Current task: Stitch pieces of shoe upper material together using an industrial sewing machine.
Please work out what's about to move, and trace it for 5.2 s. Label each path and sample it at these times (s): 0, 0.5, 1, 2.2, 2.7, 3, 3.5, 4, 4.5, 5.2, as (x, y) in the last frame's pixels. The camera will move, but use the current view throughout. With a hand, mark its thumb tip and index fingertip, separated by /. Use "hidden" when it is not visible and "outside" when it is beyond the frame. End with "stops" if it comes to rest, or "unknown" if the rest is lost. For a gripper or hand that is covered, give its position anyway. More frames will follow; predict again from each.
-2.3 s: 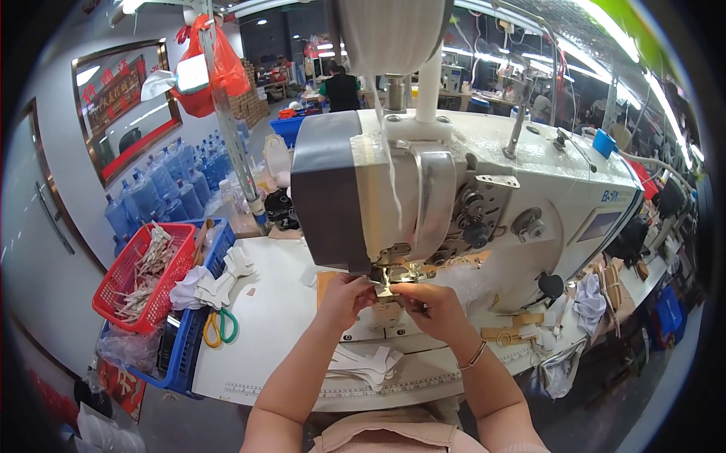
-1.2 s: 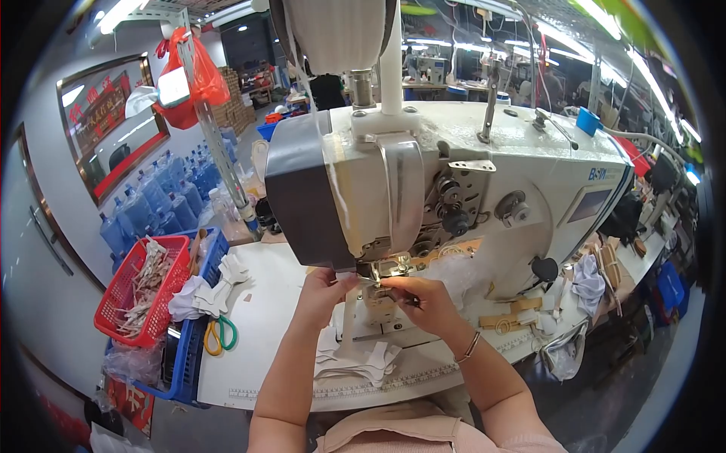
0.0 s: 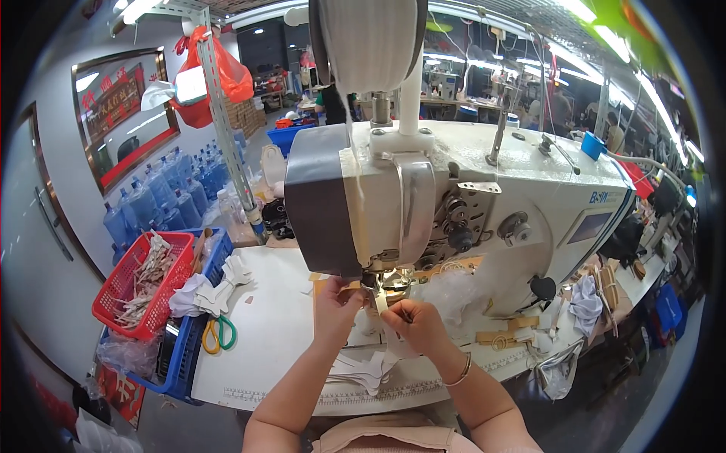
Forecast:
white Y-shaped shoe upper piece: (381, 302) (382, 315) (381, 302) (339, 281) (339, 304) stops
white Y-shaped shoe upper piece: hidden hidden hidden (355, 365) (373, 367) (377, 322) (374, 312) (377, 306) (381, 298) (373, 294)
small dark thread snips: (406, 316) (418, 324) (412, 306) (390, 358) (399, 355) (422, 322) (410, 318) (408, 312) (437, 317) (407, 310)
left hand: (364, 292)/(360, 280) (381, 346)/(388, 339) (366, 304)/(373, 297) (343, 287)/(347, 279) (375, 360)/(370, 358) (376, 305)/(369, 311) (374, 291)/(372, 292) (373, 320)/(382, 307) (370, 307)/(377, 300) (360, 294)/(370, 293)
right hand: (384, 317)/(389, 321) (397, 328)/(396, 330) (391, 303)/(389, 311) (379, 367)/(385, 354) (382, 359)/(380, 348) (403, 320)/(402, 305) (404, 312)/(388, 293) (405, 313)/(391, 295) (426, 316)/(415, 303) (410, 313)/(388, 290)

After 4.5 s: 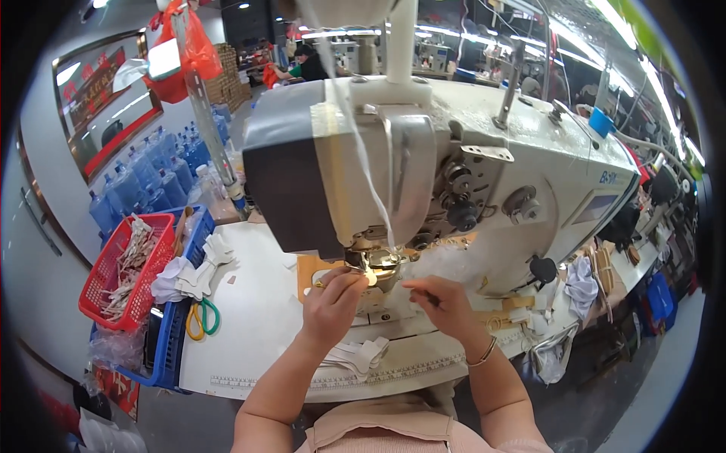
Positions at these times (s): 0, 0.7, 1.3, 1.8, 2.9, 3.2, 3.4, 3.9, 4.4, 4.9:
white Y-shaped shoe upper piece: (369, 277) (360, 273) (350, 275) (354, 298) (374, 301) (374, 300) (370, 295) stops
small dark thread snips: (429, 298) (397, 291) (402, 296) (395, 306) (397, 293) (399, 296) (398, 296) (413, 309) (408, 298) (410, 300)
left hand: (356, 287)/(364, 280) (346, 273)/(356, 271) (345, 272)/(334, 260) (346, 264)/(344, 255) (371, 318)/(377, 301) (374, 324)/(381, 315) (368, 311)/(375, 304) (363, 306)/(371, 299) (362, 315)/(367, 309) (361, 312)/(373, 303)
right hand: (417, 296)/(406, 282) (400, 293)/(376, 269) (398, 296)/(377, 271) (374, 304)/(371, 299) (392, 291)/(379, 272) (395, 294)/(378, 274) (393, 295)/(378, 277) (415, 314)/(414, 307) (386, 313)/(391, 291) (392, 300)/(391, 301)

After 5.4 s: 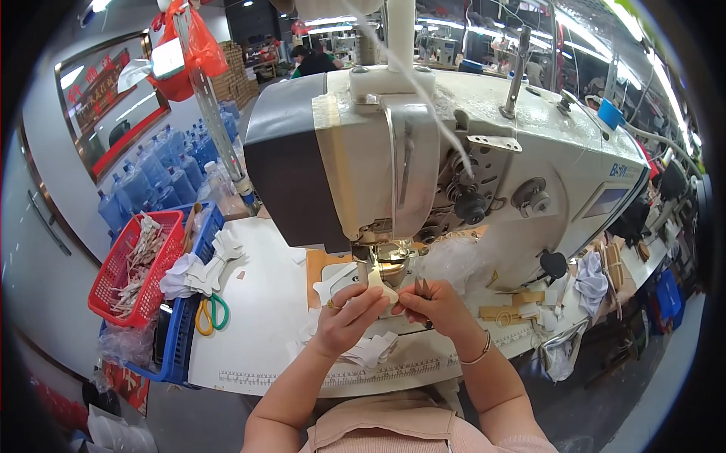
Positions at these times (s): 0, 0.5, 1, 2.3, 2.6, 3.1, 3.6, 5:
white Y-shaped shoe upper piece: (380, 289) (381, 290) (378, 289) (374, 270) (374, 271) (372, 271) (368, 267) (370, 284)
small dark thread snips: (425, 299) (424, 299) (424, 295) (403, 297) (402, 299) (410, 303) (425, 299) (443, 366)
left hand: (372, 310)/(384, 299) (372, 307)/(386, 300) (376, 309)/(388, 297) (361, 273)/(368, 269) (361, 273)/(369, 268) (364, 273)/(366, 269) (363, 272)/(364, 266) (380, 287)/(379, 271)
right hand: (402, 296)/(396, 300) (403, 297)/(399, 302) (400, 295)/(401, 300) (395, 285)/(384, 269) (396, 286)/(384, 269) (405, 295)/(391, 277) (411, 290)/(406, 278) (446, 361)/(436, 351)

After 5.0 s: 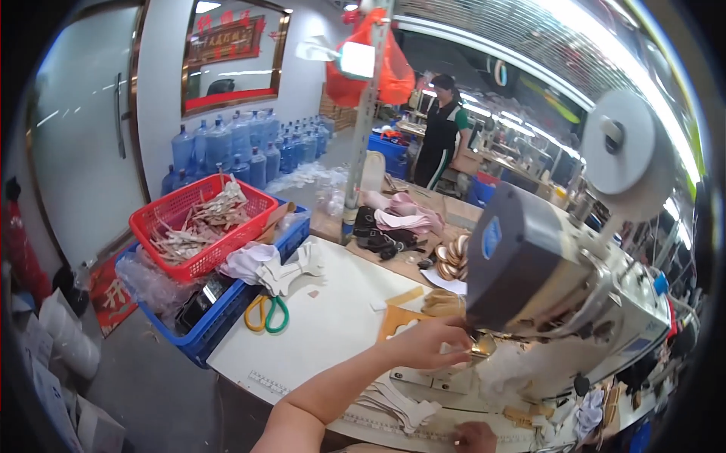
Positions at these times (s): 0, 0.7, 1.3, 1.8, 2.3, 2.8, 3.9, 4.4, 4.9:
white Y-shaped shoe upper piece: (456, 353) (458, 354) (443, 352) (453, 356) (461, 347) (452, 343) (460, 371) stops
left hand: (464, 359)/(467, 345) (462, 341)/(461, 342) (444, 336)/(448, 334) (449, 341)/(449, 343) (453, 339)/(453, 342) (457, 320)/(459, 323) (469, 330)/(470, 335) stops

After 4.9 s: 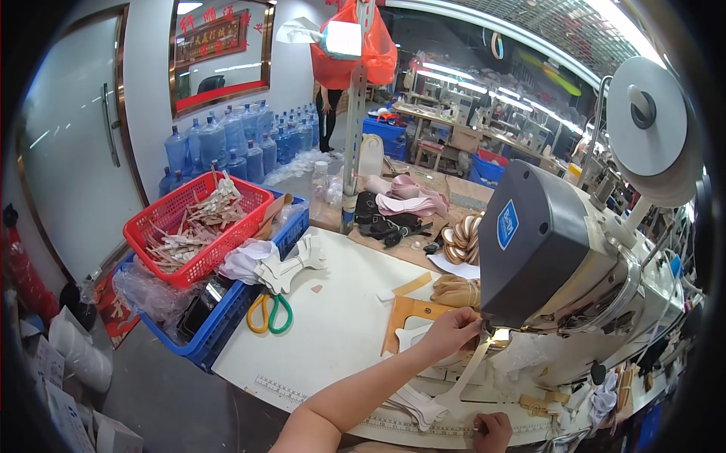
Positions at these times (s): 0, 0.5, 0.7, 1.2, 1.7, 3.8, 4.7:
white Y-shaped shoe upper piece: (470, 369) (469, 368) (456, 366) (461, 369) (465, 366) (448, 344) (455, 328)
small dark thread snips: (480, 426) (479, 427) (475, 426) (472, 428) (473, 428) (473, 428) (525, 368)
left hand: (484, 321)/(479, 330) (481, 322)/(478, 331) (464, 318)/(465, 326) (454, 324)/(456, 331) (456, 321)/(459, 323) (459, 324)/(460, 324) (454, 312)/(453, 316)
right hand: (479, 427)/(481, 414) (477, 427)/(479, 418) (473, 425)/(476, 417) (470, 426)/(473, 419) (471, 424)/(474, 419) (473, 424)/(476, 418) (515, 355)/(531, 337)

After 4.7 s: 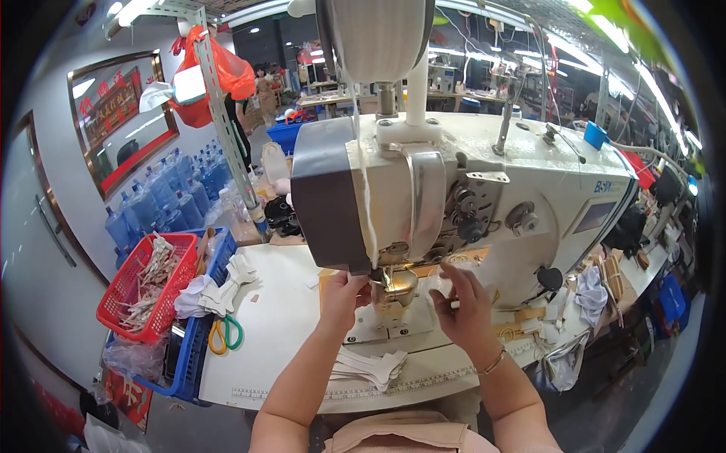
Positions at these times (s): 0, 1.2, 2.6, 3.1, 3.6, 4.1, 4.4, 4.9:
white Y-shaped shoe upper piece: (373, 289) (365, 298) (339, 285) (378, 290) (380, 293) (379, 308) (379, 313) (389, 305)
small dark thread snips: (453, 304) hidden (418, 304) (416, 306) (419, 305) (427, 304) (425, 305) (428, 313)
left hand: (364, 274)/(366, 279) (368, 284)/(368, 271) (378, 291)/(375, 290) (362, 271)/(366, 276) (374, 287)/(368, 270) (378, 277)/(378, 272) (373, 275)/(376, 272) (383, 309)/(375, 298)
right hand: (438, 294)/(442, 272) (637, 194)/(631, 198) (407, 303)/(399, 288) (408, 303)/(397, 287) (410, 302)/(400, 286) (416, 297)/(408, 286) (413, 299)/(406, 286) (411, 313)/(411, 314)

